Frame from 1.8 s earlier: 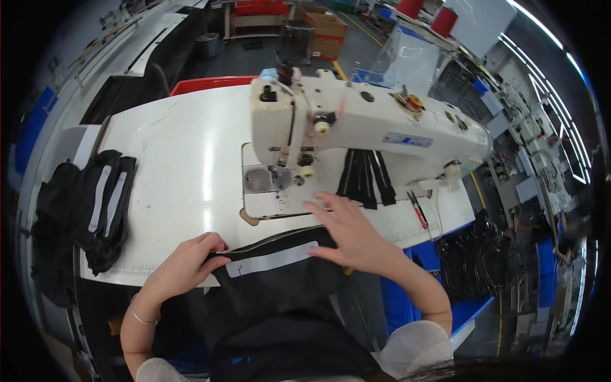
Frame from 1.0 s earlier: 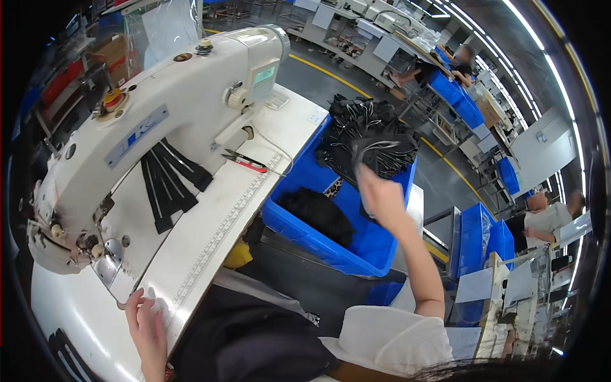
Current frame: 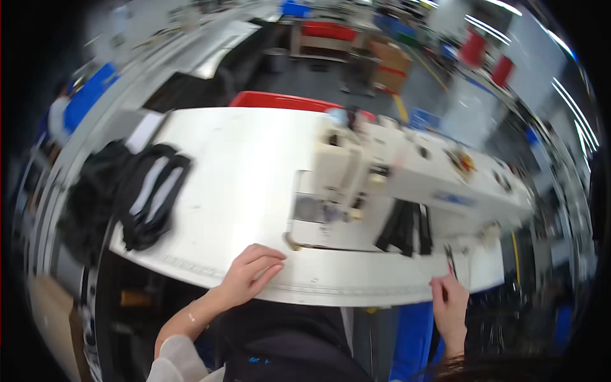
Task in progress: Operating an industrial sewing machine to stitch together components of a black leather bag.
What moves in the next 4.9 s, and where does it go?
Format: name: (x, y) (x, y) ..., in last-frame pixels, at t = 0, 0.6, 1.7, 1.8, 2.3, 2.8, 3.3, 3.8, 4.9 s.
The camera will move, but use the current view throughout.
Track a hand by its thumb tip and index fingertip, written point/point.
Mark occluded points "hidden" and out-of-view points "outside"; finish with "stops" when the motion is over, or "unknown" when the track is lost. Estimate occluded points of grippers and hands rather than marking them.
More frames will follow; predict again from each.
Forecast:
black fabric pouch with grey strip and white label: (143, 191) (137, 190) (205, 207) (215, 215) (261, 231) (253, 245) (250, 245) (294, 234) (296, 222)
left hand: (276, 268)/(279, 265) (130, 220)/(121, 211) (243, 238)/(239, 219) (250, 242)/(251, 227) (281, 226)/(272, 223) (275, 221)/(274, 220) (288, 200)/(288, 195) (322, 190)/(331, 178) (292, 217)/(299, 217)
right hand: (434, 283)/(434, 286) (149, 221)/(146, 210) (286, 188)/(273, 190) (295, 198)/(283, 199) (292, 265)/(274, 251) (288, 258)/(269, 248) (272, 281)/(259, 257) (320, 290)/(307, 264) (417, 194)/(419, 183)

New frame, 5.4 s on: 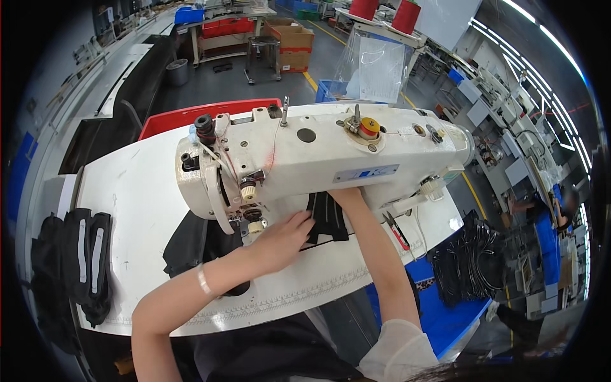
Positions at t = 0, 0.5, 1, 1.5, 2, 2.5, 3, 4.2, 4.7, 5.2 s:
black fabric pouch with grey strip and white label: (202, 248) (202, 248) (202, 248) (202, 248) (202, 248) (202, 248) (202, 248) (202, 248) (195, 234) (187, 239)
black zipper strip: hidden hidden hidden (354, 236) (370, 326) (250, 339) (249, 342) (258, 347) (274, 288) (253, 284)
bunch of black zippers: (325, 218) (332, 230) (321, 229) (328, 227) (336, 213) stops
left hand: (303, 244)/(312, 226) (317, 218)/(320, 198) (320, 209)/(322, 194) (328, 186)/(330, 174) (359, 240)/(358, 246) (236, 341)/(231, 330) (240, 342)/(237, 332) (248, 338)/(265, 332) (220, 283)/(219, 259) (230, 259)/(233, 247)
right hand: (320, 172)/(320, 158) (317, 175)/(317, 162) (323, 177)/(323, 165) (344, 191)/(342, 174) (378, 319)/(358, 304) (265, 346)/(249, 325) (255, 342)/(251, 334) (276, 352)/(267, 349) (275, 277)/(263, 266) (266, 262)/(260, 255)

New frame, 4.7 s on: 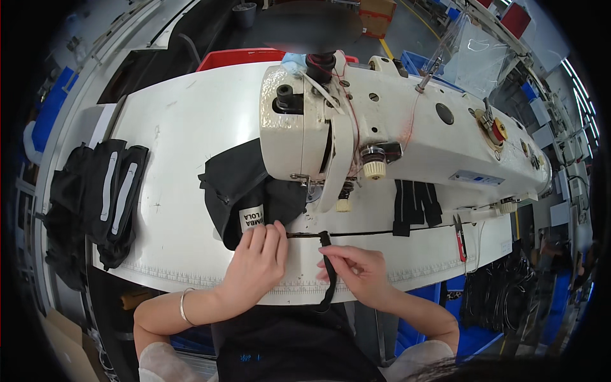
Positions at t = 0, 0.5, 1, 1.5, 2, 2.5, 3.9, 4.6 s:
black fabric pouch with grey strip and white label: (253, 191) (241, 194) (217, 190) hidden hidden hidden (219, 178) (244, 184)
black zipper strip: (329, 270) (305, 258) (305, 258) (301, 263) (301, 261) (301, 261) (302, 255) (301, 252)
left hand: (267, 250)/(274, 223) (287, 226)/(294, 212) (272, 228)/(282, 211) (269, 234)/(288, 217) (274, 228)/(290, 214) (278, 231)/(291, 217) (282, 222)/(291, 208) (267, 228)/(274, 211)
right hand: (333, 257)/(323, 243) (323, 234)/(318, 225) (318, 237)/(308, 228) (305, 257)/(303, 238) (308, 238)/(307, 228) (313, 239)/(312, 228) (313, 220)/(305, 213) (322, 236)/(314, 227)

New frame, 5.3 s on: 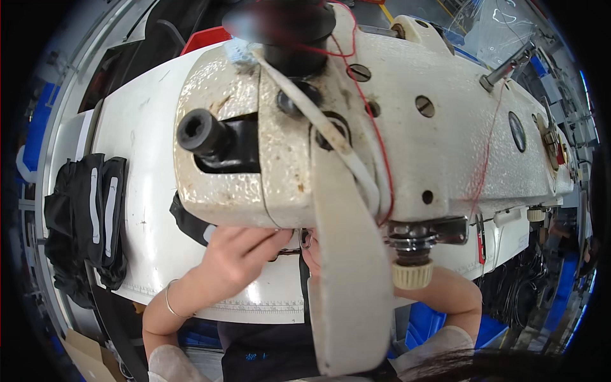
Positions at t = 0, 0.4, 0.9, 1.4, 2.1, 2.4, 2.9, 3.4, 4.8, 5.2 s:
black fabric pouch with grey strip and white label: (200, 223) (221, 241) (209, 226) (239, 264) (234, 246) (234, 246) (256, 260) (254, 262) (291, 255) hidden
black zipper strip: (305, 277) (305, 281) (305, 272) (304, 268) (303, 258) (309, 252) (306, 259) (303, 260) (302, 255) (304, 253)
left hand: (266, 254)/(278, 236) (280, 268)/(290, 248) (280, 254)/(294, 237) (267, 325)/(266, 317) (229, 286)/(235, 279) (237, 285)/(246, 275) (283, 321)/(294, 307) (285, 322)/(295, 309) (280, 246)/(294, 231) (268, 237)/(279, 220)
right hand: (324, 263)/(313, 251) (320, 270)/(312, 255) (314, 251)/(307, 242) (316, 319)/(298, 312) (324, 322)/(312, 309) (326, 327)/(315, 311) (325, 330)/(315, 316) (322, 334)/(314, 318) (319, 262)/(312, 247) (313, 257)/(303, 239)

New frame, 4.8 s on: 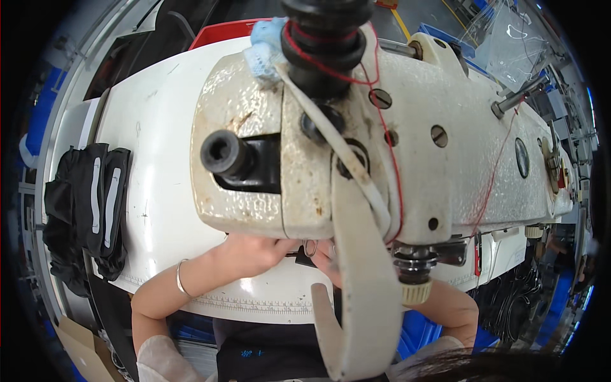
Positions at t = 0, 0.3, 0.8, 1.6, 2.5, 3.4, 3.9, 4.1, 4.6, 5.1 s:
black fabric pouch with grey strip and white label: (296, 256) hidden hidden (234, 212) (213, 240) (188, 231) (209, 196) (201, 200) (210, 192) (207, 206)
black zipper strip: (305, 256) (308, 255) (308, 257) (309, 233) (294, 276) (292, 265) (295, 268) (292, 271) (303, 259) (300, 285)
left hand: (284, 246)/(300, 231) (273, 235)/(286, 220) (272, 244)/(293, 221) (275, 237)/(293, 219) (244, 248)/(243, 248) (275, 225)/(277, 215) (302, 176)/(315, 157) (292, 178)/(305, 160) (212, 273)/(212, 253) (187, 230)/(178, 203)
right hand: (322, 265)/(316, 249) (317, 259)/(308, 241) (328, 250)/(323, 233) (323, 243)/(317, 231) (292, 280)/(301, 282) (308, 275)/(299, 268) (325, 234)/(311, 219) (322, 237)/(310, 222) (312, 324)/(298, 308) (254, 211)/(245, 185)

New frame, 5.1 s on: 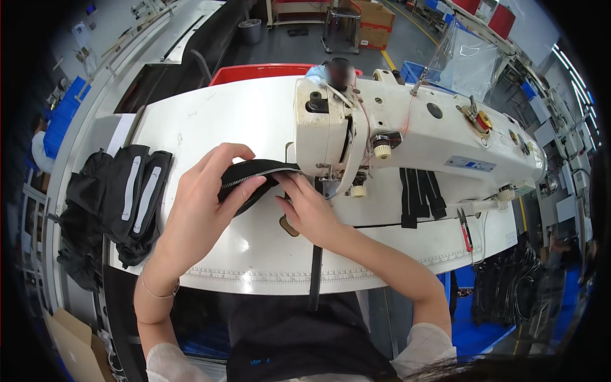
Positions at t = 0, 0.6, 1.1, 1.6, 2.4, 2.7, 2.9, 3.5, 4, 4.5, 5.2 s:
black fabric pouch with grey strip and white label: (250, 183) (251, 194) (252, 194) (249, 188) (232, 189) (234, 186) (235, 183) (223, 213) (223, 223) stops
black zipper strip: (316, 260) (316, 260) (316, 260) (316, 260) (312, 254) (313, 250) (315, 250) hidden hidden (308, 248) (309, 253)
left hand: (249, 177)/(247, 159) (273, 206)/(267, 192) (276, 209)/(276, 192) (298, 218)/(301, 208) (286, 216)/(296, 204) (283, 219)/(299, 207) (282, 218)/(296, 204) (290, 226)/(298, 213) (291, 229)/(300, 210) (288, 222)/(299, 208) (290, 223)/(303, 206)
right hand: (280, 197)/(276, 176) (294, 208)/(293, 199) (299, 211)/(296, 199) (278, 264)/(269, 228) (332, 235)/(315, 223) (323, 224)/(319, 209) (328, 226)/(314, 212) (333, 249)/(332, 246) (326, 249)/(326, 246) (330, 246)/(332, 242) (330, 249)/(332, 246)

